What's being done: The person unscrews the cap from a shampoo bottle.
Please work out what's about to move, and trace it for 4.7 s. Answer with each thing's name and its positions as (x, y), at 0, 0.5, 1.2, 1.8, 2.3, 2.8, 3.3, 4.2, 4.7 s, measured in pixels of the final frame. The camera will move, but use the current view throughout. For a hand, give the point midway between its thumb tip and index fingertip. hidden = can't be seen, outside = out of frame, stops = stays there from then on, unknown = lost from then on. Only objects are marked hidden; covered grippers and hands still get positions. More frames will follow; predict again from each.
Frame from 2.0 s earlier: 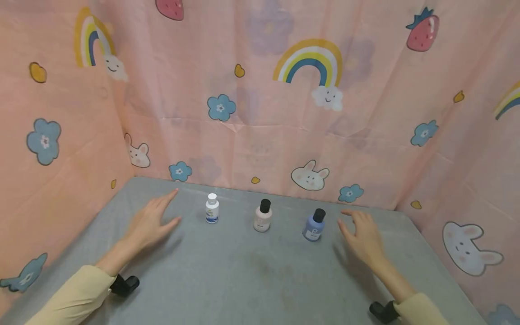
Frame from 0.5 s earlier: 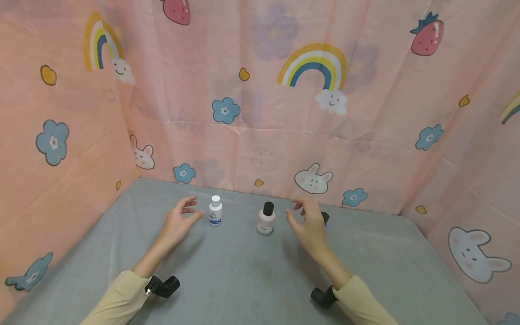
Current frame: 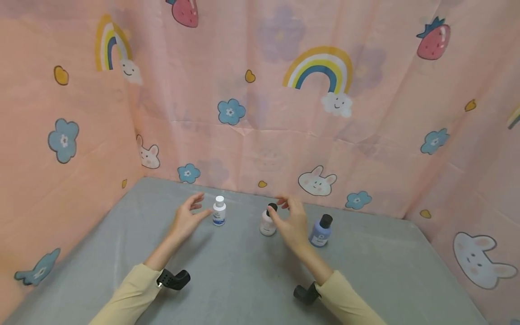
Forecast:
left hand: (215, 200) (220, 202) (223, 205) (228, 207) stops
right hand: (280, 202) (262, 199) (243, 195) (236, 196) (231, 198) stops

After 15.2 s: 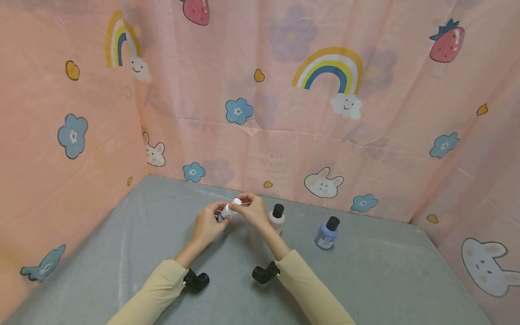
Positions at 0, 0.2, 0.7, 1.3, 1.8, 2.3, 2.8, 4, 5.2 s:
small white bottle cap: (236, 202) (237, 202) (236, 202) (237, 203) (237, 204) (237, 203) (236, 202) (236, 207) (232, 216)
right hand: (240, 201) (241, 201) (240, 200) (240, 201) (241, 202) (241, 201) (241, 200) (243, 207) (239, 216)

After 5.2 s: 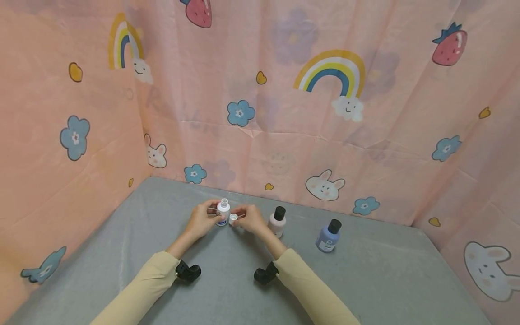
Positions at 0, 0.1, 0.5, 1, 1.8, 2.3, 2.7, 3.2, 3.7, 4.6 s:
left hand: (231, 208) (231, 208) (230, 208) (229, 207) (227, 208) (224, 210) (232, 216) (243, 222) (257, 225) (273, 220)
right hand: (240, 218) (240, 219) (240, 219) (240, 221) (240, 220) (242, 218) (246, 220) (255, 223) (268, 225) (289, 212)

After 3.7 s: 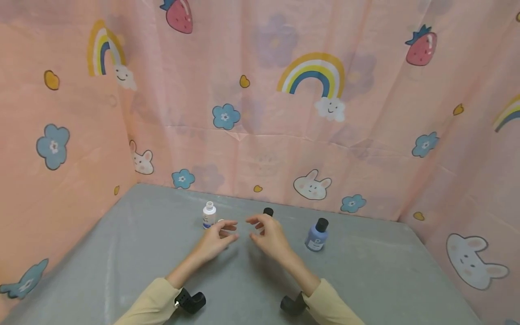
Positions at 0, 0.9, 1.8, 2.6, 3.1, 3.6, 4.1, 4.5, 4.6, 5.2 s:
pink bottle with black cap: (267, 215) (267, 215) (267, 215) (266, 224) (266, 224) (263, 220) (260, 218) (259, 218) (259, 219) (260, 225)
left hand: (245, 227) (261, 222) (270, 221) (274, 223) (274, 223) (271, 219) (269, 217) (269, 218) (269, 219) (269, 223)
right hand: (256, 227) (276, 212) (274, 210) (272, 210) stops

